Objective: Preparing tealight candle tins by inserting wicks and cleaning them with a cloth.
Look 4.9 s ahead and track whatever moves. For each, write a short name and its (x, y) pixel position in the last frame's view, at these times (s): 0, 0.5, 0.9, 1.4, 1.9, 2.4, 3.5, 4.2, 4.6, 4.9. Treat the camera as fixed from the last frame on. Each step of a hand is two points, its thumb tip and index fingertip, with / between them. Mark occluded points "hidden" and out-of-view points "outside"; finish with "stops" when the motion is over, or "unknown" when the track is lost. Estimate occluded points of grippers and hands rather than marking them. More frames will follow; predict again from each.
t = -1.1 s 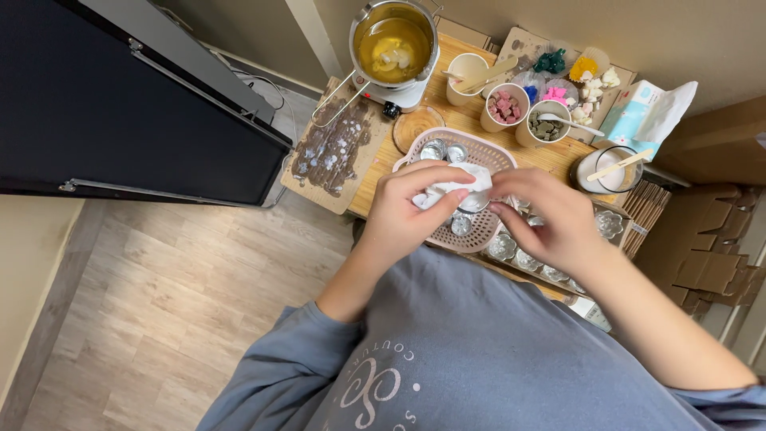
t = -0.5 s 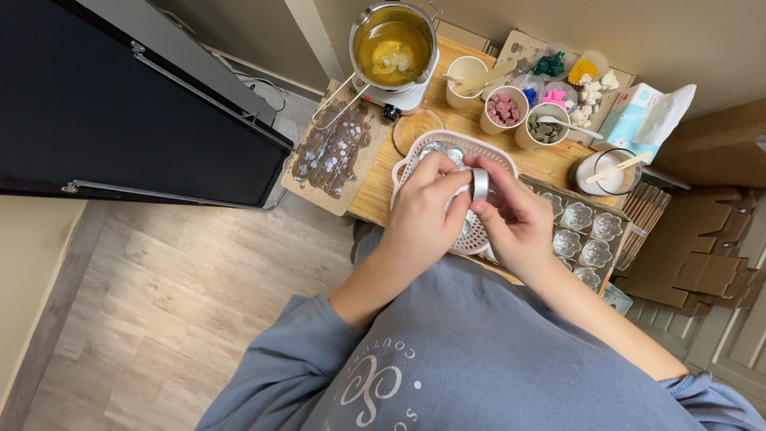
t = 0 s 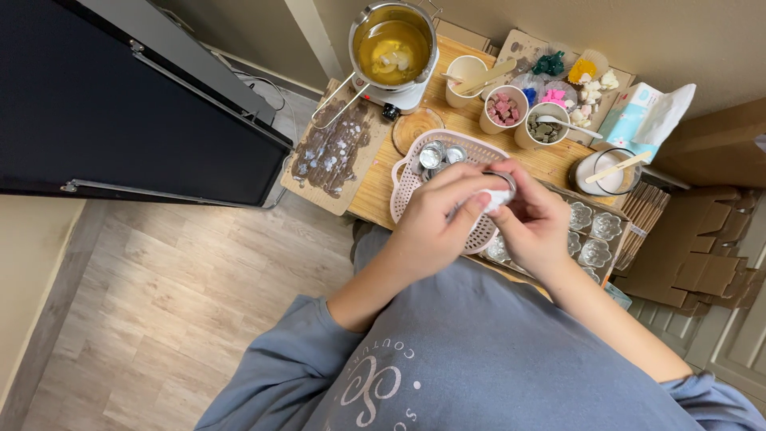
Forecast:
white cleaning cloth: (493, 199) (461, 189) (452, 211) (438, 233) (425, 216) (414, 209) (424, 182) (494, 198) (498, 207) (492, 182)
silver tealight tin: (500, 187) (518, 194) (500, 206) (457, 235) (490, 180) hidden hidden hidden hidden hidden
silver tealight tin: hidden hidden hidden hidden hidden hidden (487, 174) (511, 190) (487, 179) (485, 206)
left hand: (486, 198)/(503, 187) (441, 192)/(449, 190) (485, 230)/(483, 163) (457, 256)/(466, 218) (448, 227)/(441, 196) (437, 220)/(427, 196) (420, 173)/(426, 158) (479, 208)/(491, 176) (488, 195)/(486, 206) (474, 173)/(478, 185)
right hand: (491, 208)/(502, 165) (526, 207)/(508, 169) (532, 209)/(489, 193) (467, 235)/(456, 236) (500, 173)/(512, 173) (464, 179)/(473, 169) (503, 165)/(495, 171) (531, 157)/(507, 186) (506, 170)/(491, 197) (515, 171)/(491, 201)

